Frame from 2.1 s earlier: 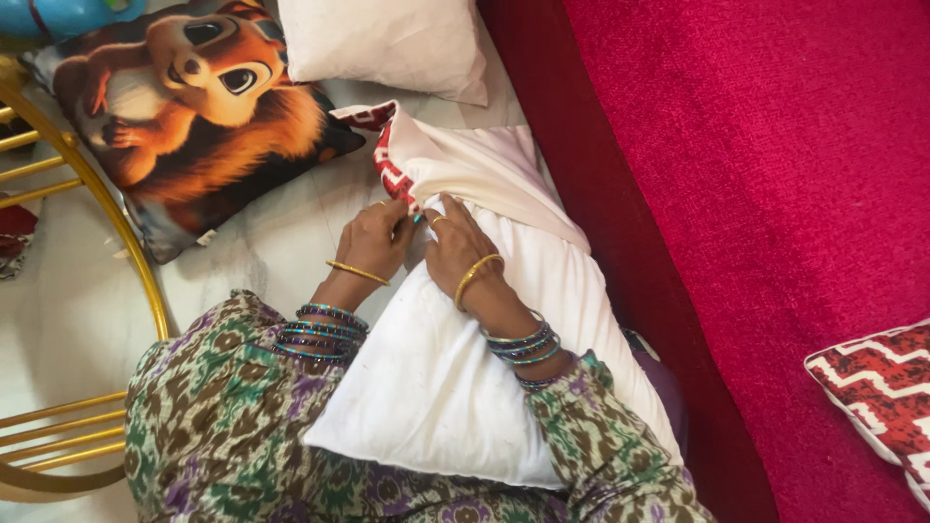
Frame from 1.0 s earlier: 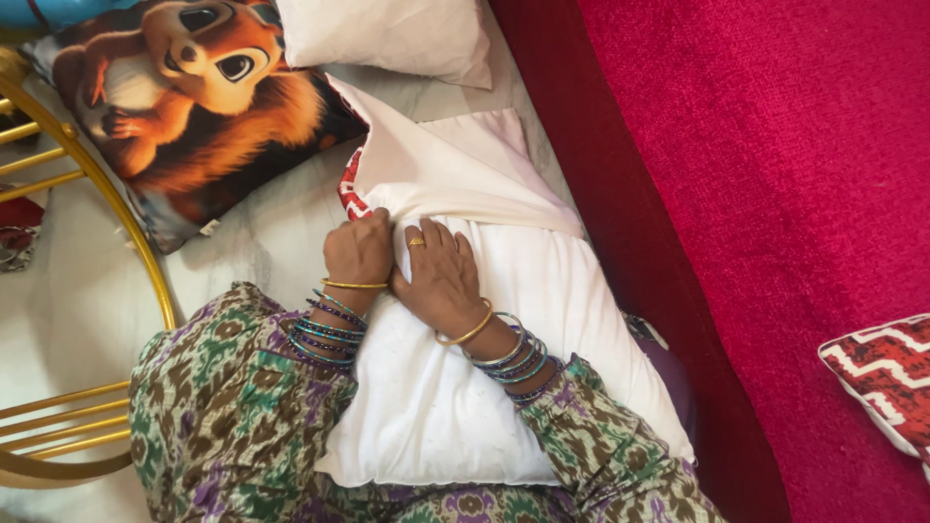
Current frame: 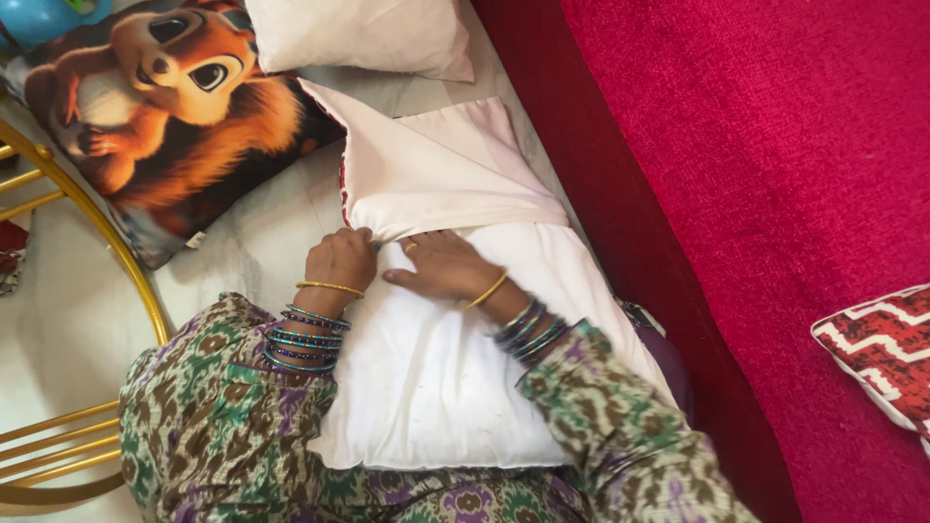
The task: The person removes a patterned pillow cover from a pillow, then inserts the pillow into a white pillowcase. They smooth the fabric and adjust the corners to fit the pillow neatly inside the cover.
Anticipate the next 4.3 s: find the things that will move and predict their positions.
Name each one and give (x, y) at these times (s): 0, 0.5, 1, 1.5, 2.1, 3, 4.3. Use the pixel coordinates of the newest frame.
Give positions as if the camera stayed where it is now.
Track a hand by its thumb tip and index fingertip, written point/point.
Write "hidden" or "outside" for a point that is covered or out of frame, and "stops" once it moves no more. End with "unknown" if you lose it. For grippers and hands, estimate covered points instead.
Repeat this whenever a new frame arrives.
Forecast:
white pillow insert: (472, 341) (471, 327) (488, 330) (490, 331) (471, 355) (475, 320) (498, 317)
red patterned pillow cover with white back: (429, 171) (435, 163) (436, 154) (443, 156) (452, 166) (427, 172) (437, 144)
left hand: (373, 245)/(363, 245) (398, 230)/(387, 211) (445, 233)/(430, 220) (488, 199)/(484, 188) (518, 255)/(511, 250) (354, 233)/(335, 241) (390, 203)/(372, 214)
right hand: (388, 278)/(403, 244) (541, 231)/(556, 253) (552, 241)/(547, 216) (519, 276)/(536, 214) (496, 266)/(499, 234) (571, 254)/(574, 241) (474, 275)/(439, 245)

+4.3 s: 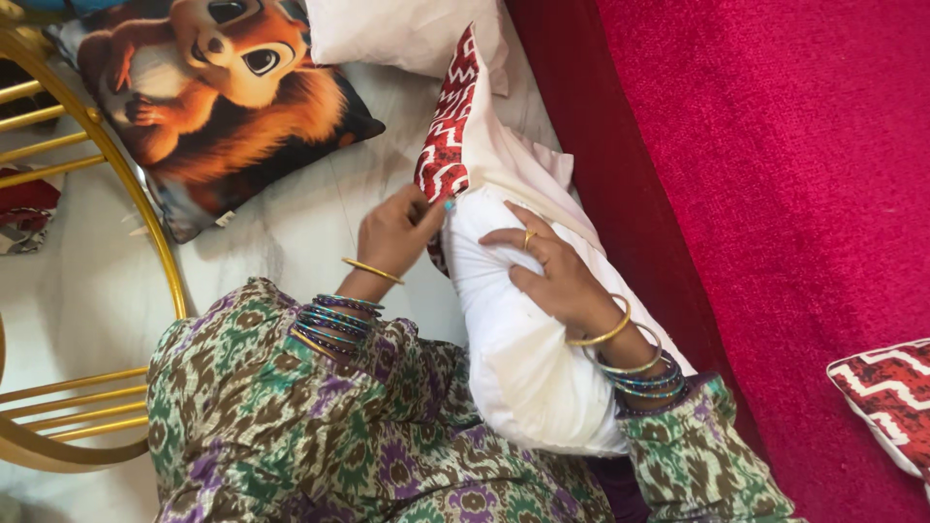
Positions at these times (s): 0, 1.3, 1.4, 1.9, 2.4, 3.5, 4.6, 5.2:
white pillow insert: (538, 320) (538, 330) (534, 331) (538, 334) (545, 313) (531, 320) (522, 323) (505, 339)
red patterned pillow cover with white back: (491, 153) (491, 161) (489, 162) (480, 174) (490, 173) (484, 184) (518, 144) (495, 148)
left hand: (440, 203)/(420, 211) (443, 218)/(436, 217) (446, 219)/(440, 223) (441, 225)/(424, 244) (457, 259)/(448, 263) (454, 270)/(439, 253) (531, 238)/(541, 213) (520, 274)/(551, 230)
right hand: (518, 277)/(488, 246) (501, 273)/(480, 240) (494, 266)/(478, 232) (459, 292)/(466, 219) (446, 269)/(456, 220) (616, 284)/(599, 283) (583, 235)/(597, 217) (557, 222)/(547, 218)

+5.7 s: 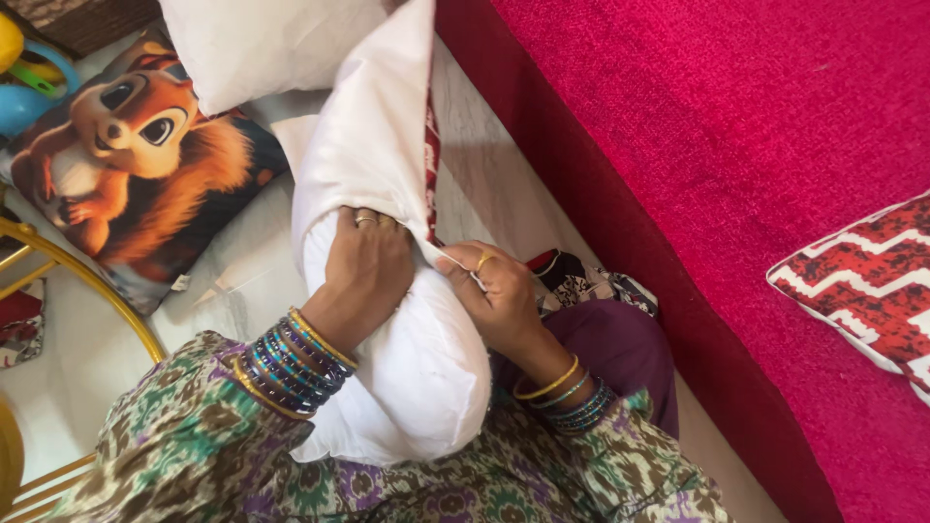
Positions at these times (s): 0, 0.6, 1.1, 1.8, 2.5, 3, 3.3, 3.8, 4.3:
white pillow insert: (400, 327) (429, 329) (438, 331) (463, 333) (452, 304) (457, 305) (456, 307) (484, 318) (472, 324)
red patterned pillow cover with white back: (371, 145) (396, 163) (397, 165) (419, 164) (433, 169) (433, 169) (433, 169) (433, 169) (424, 175)
left hand: (401, 247)/(392, 232) (436, 256)/(437, 211) (442, 265)/(445, 216) (491, 263)/(492, 222) (524, 309)/(561, 258) (526, 307)/(559, 252) (521, 303)/(563, 257) (504, 275)/(480, 212) (414, 257)/(403, 243)
right hand: (443, 264)/(442, 253) (522, 204)/(510, 203) (528, 199)/(515, 197) (530, 256)/(529, 244) (547, 312)/(538, 283) (541, 320)/(537, 275) (533, 314)/(536, 281) (555, 270)/(558, 228) (514, 298)/(521, 251)

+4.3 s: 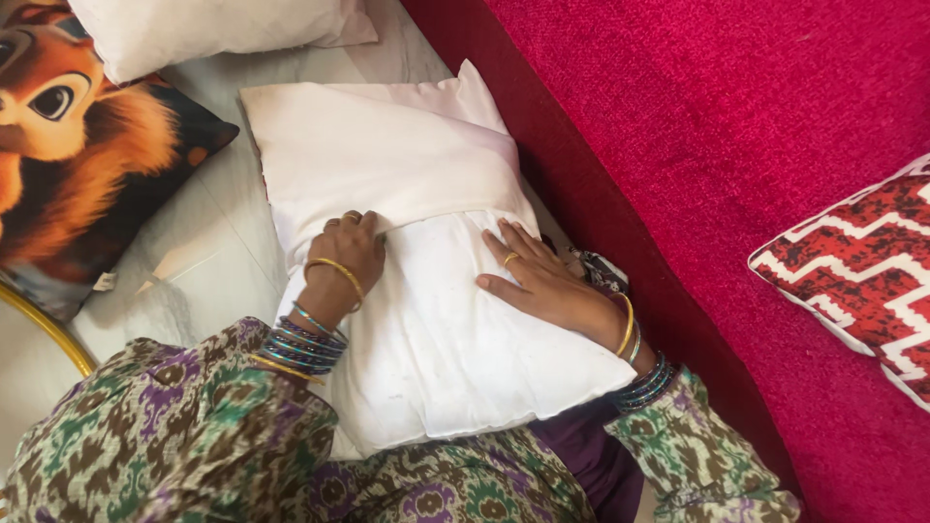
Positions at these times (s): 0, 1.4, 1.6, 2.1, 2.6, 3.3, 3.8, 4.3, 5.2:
white pillow insert: (443, 312) (413, 295) (413, 290) (404, 300) (416, 306) (436, 275) (379, 303) (435, 298) (442, 298)
red patterned pillow cover with white back: (385, 153) (313, 146) (290, 142) (271, 144) (306, 148) (244, 176) (264, 179) (314, 171) (363, 152)
left hand: (378, 242)/(365, 227) (295, 246)/(319, 223) (269, 220)/(287, 192) (310, 240)/(255, 231) (292, 230)/(294, 246) (270, 299)/(266, 300) (228, 273)/(217, 265) (404, 223)/(390, 203) (429, 183)/(412, 191)
right hand: (486, 286)/(492, 234) (305, 247)/(300, 169) (352, 257)/(335, 189) (362, 257)/(331, 201) (355, 273)/(324, 230) (306, 275)/(300, 243) (333, 326)/(327, 267) (527, 228)/(525, 219) (492, 223)/(486, 221)

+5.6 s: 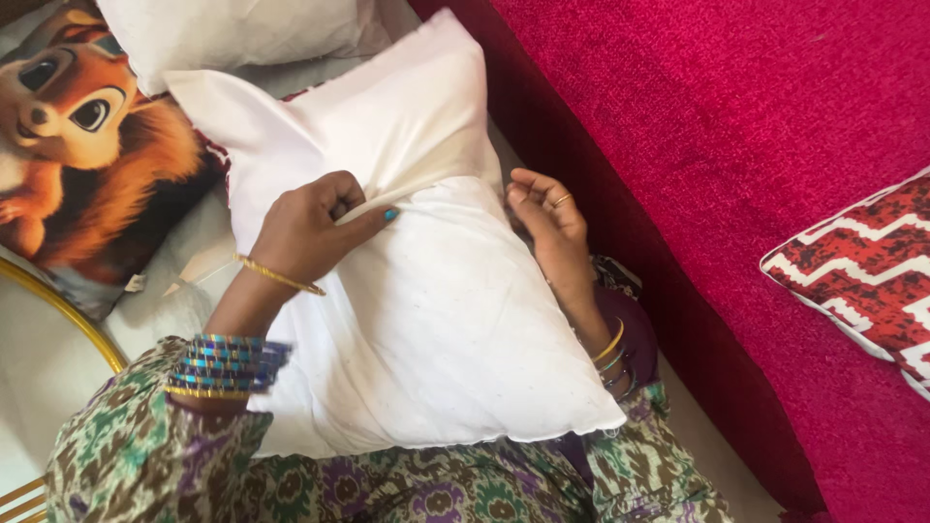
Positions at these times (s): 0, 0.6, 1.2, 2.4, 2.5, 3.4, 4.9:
white pillow insert: (421, 305) (417, 306) (424, 322) (410, 325) (384, 343) (411, 288) (419, 347)
red patterned pillow cover with white back: (356, 138) (363, 149) (363, 162) (355, 191) (353, 183) (326, 154) (307, 181)
left hand: (387, 218)/(351, 219) (410, 189)/(418, 161) (441, 209)/(444, 200) (294, 291)/(283, 305) (282, 273)/(287, 289) (272, 249)/(286, 251) (309, 290)/(279, 234)
right hand: (514, 197)/(508, 178) (479, 246)/(475, 201) (466, 242)/(460, 208) (481, 285)/(477, 248) (396, 387)/(382, 311) (316, 302)/(317, 248) (249, 352)/(248, 250)

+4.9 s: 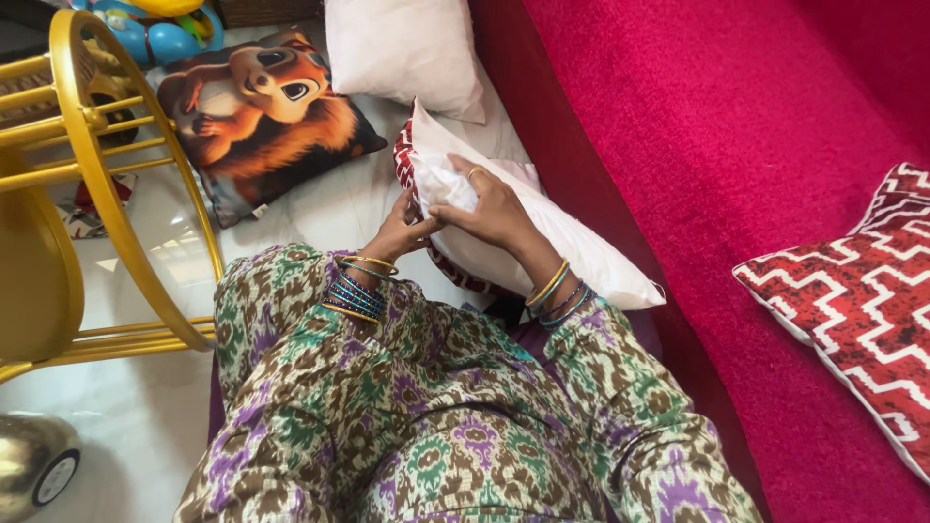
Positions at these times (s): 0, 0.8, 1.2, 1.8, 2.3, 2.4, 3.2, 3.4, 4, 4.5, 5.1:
white pillow insert: (538, 240) (535, 216) (519, 218) (517, 226) (509, 233) (506, 231) (489, 233) (499, 237) (514, 244) stops
red patterned pillow cover with white back: (458, 153) (456, 148) (460, 157) (456, 149) (452, 134) (452, 131) (464, 146) (476, 142) (487, 154) (491, 151) (477, 152)
left hand: (437, 218)/(416, 185) (422, 196)/(422, 203) (411, 201)/(410, 211) (415, 190)/(409, 198) (415, 188)/(410, 191) (417, 186)/(411, 190) (392, 167)/(391, 172) (436, 172)/(432, 170) (542, 202)/(531, 181) (532, 195)/(523, 197) (528, 187)/(516, 181)
right hand: (434, 210)/(453, 155) (467, 207)/(466, 179) (438, 260)/(440, 219) (427, 192)/(431, 182) (418, 208)/(423, 188) (421, 203)/(428, 183) (544, 195)/(551, 181) (592, 233)/(602, 230) (580, 212)/(567, 214) (559, 211)/(553, 208) (534, 228)/(539, 198)

